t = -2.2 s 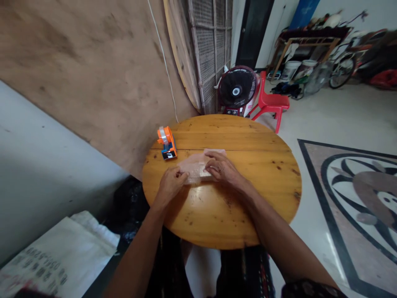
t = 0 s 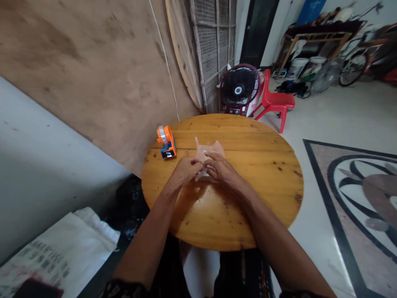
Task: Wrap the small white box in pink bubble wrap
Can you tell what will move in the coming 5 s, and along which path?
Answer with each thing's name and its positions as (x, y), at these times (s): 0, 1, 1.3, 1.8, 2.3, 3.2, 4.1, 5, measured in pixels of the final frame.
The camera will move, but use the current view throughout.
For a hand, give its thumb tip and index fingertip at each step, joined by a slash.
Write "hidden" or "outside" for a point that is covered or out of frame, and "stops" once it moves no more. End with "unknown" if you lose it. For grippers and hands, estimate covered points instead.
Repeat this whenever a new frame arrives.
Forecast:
right hand: (207, 168)/(202, 168) (215, 164)/(208, 161) (214, 164)/(207, 161) (212, 161)/(205, 161) unknown

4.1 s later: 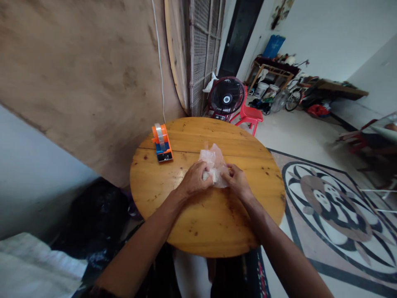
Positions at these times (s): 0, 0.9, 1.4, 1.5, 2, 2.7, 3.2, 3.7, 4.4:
pink bubble wrap sheet: (215, 166) (207, 165) (206, 166) (206, 164) (207, 162) (208, 165) stops
left hand: (209, 177)/(208, 173) (210, 177)/(209, 175) (207, 177)/(208, 178) (206, 178)/(208, 177) (211, 170)/(208, 172) (207, 174)/(209, 173) (208, 175)/(209, 173) (208, 176)/(214, 168) (208, 177)/(214, 169)
right hand: (221, 173)/(222, 168) (210, 169)/(210, 164) (211, 178)/(207, 165) (209, 179)/(207, 165) (210, 180)/(209, 163) (215, 155)/(215, 153) (209, 160)/(206, 158) (211, 157)/(209, 156) (208, 147)/(208, 150)

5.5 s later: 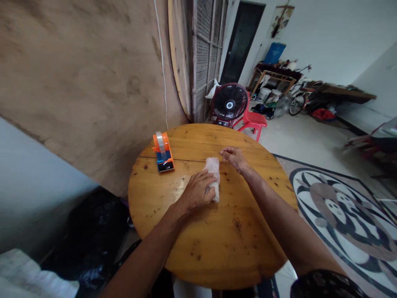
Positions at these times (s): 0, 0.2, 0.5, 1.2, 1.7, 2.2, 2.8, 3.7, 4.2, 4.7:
right hand: (219, 152)/(220, 154) (214, 157)/(214, 157) (211, 160)/(211, 158) (215, 156)/(215, 158) (212, 160)/(212, 158) (213, 161)/(211, 160) (214, 163)/(212, 163) (227, 174)/(225, 170) (215, 165)/(214, 157) (213, 159)/(213, 160)

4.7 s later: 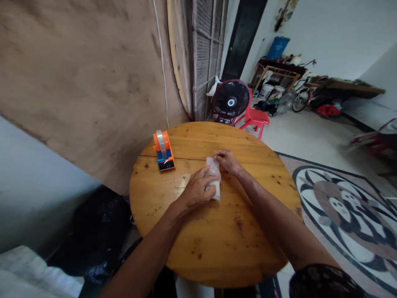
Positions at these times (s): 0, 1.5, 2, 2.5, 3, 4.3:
pink bubble wrap sheet: (213, 176) (213, 187) (210, 188) (209, 189) (210, 190) (212, 187)
left hand: (212, 188)/(219, 178) (215, 184)/(214, 178) (205, 199)/(209, 171) (210, 198)/(212, 182) (210, 197)/(211, 180) (212, 187)/(209, 186)
right hand: (214, 157)/(215, 159) (221, 184)/(220, 187) (220, 187)/(219, 190) (217, 196)/(213, 196) (214, 207)/(206, 199) (216, 176)/(214, 179)

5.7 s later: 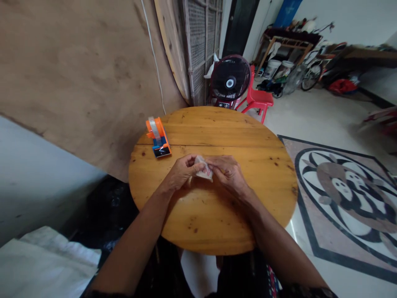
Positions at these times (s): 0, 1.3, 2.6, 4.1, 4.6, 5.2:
left hand: (206, 165)/(204, 162) (201, 159)/(201, 159) (201, 164)/(202, 152) (207, 168)/(206, 162) (204, 168)/(204, 162) (202, 165)/(202, 158)
right hand: (210, 166)/(202, 165) (208, 169)/(201, 163) (207, 172)/(210, 149) (212, 175)/(209, 168) (214, 175)/(210, 167) (218, 174)/(213, 161)

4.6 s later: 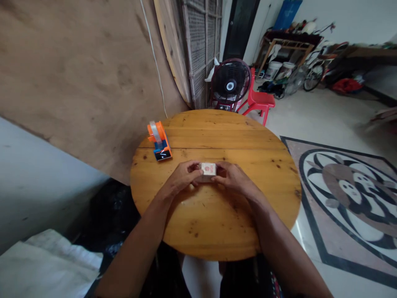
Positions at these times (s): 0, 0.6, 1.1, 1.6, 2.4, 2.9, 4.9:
left hand: (204, 171)/(204, 165) (202, 169)/(202, 161) (201, 177)/(205, 164) (199, 177)/(204, 167) (199, 173)/(201, 165) (204, 177)/(207, 176) unknown
right hand: (214, 178)/(210, 170) (219, 177)/(214, 164) (220, 178)/(214, 173) (219, 178)/(215, 175) (218, 183)/(213, 171) (217, 185)/(215, 179) (217, 165)/(215, 152)

